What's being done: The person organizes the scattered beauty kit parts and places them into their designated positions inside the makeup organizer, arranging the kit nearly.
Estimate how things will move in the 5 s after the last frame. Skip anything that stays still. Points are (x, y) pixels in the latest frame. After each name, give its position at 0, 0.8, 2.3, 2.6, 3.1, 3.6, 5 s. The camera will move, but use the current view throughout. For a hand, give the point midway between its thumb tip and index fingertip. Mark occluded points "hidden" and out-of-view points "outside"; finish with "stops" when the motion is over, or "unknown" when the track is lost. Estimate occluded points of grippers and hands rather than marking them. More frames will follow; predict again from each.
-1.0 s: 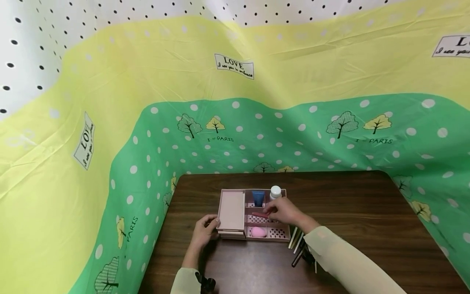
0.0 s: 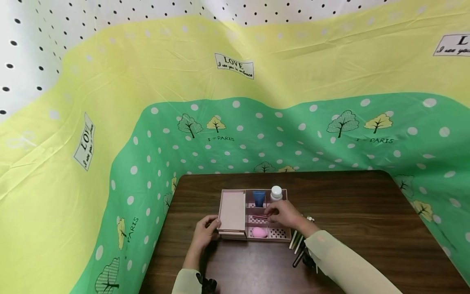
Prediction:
thin cream-handled makeup brush: (317, 269) (317, 269) (317, 269) (317, 269) (318, 256) (320, 254) (323, 247)
right hand: (275, 218) (281, 216) (312, 228) (317, 232) (320, 238) (323, 237) (326, 230)

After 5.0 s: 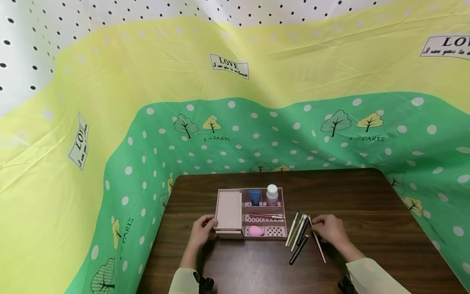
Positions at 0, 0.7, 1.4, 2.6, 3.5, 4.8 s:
thin cream-handled makeup brush: (317, 240) (313, 232) (301, 216) (267, 208) (248, 207) (239, 207)
right hand: (321, 227) (318, 218) (306, 202) (273, 195) (255, 192) (247, 197)

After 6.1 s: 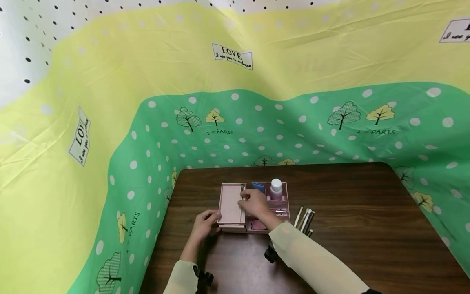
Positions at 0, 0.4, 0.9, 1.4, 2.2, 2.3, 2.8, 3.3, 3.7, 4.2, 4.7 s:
black makeup brush with pale tip: (310, 233) (310, 233) (310, 233) (310, 233) (310, 233) (310, 233) (310, 233) (310, 233) (310, 233) (310, 233) (303, 246)
right hand: (247, 199) (251, 200) (259, 204) (269, 205) (292, 205) (294, 206) (307, 213) (316, 220) stops

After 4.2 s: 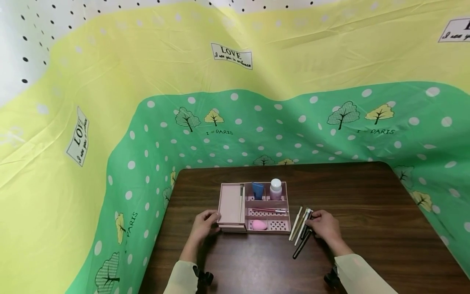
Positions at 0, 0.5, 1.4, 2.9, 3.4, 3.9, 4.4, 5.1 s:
dark makeup pencil: (306, 225) (307, 224) (311, 219) (294, 203) (284, 200) (268, 198) (256, 199) (244, 202)
right hand: (319, 221) (319, 219) (321, 215) (304, 196) (293, 194) (278, 191) (266, 192) (253, 196)

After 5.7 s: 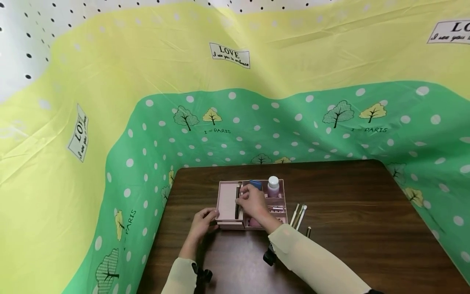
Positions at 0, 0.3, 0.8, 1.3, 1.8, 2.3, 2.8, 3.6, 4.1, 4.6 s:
dark makeup pencil: (237, 202) (236, 202) (236, 202) (221, 203) stops
right hand: (245, 197) (244, 197) (243, 195) (243, 197) (244, 200) (247, 203) (254, 203) (276, 203) (289, 203) (298, 209)

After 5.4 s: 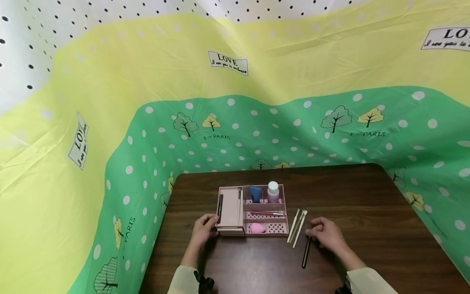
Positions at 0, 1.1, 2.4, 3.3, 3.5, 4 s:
black makeup brush with pale tip: (306, 251) (306, 246) (298, 235) (272, 217) (270, 215) (256, 212)
right hand: (318, 229) (317, 238) (309, 226) (288, 211) (282, 210) (265, 205)

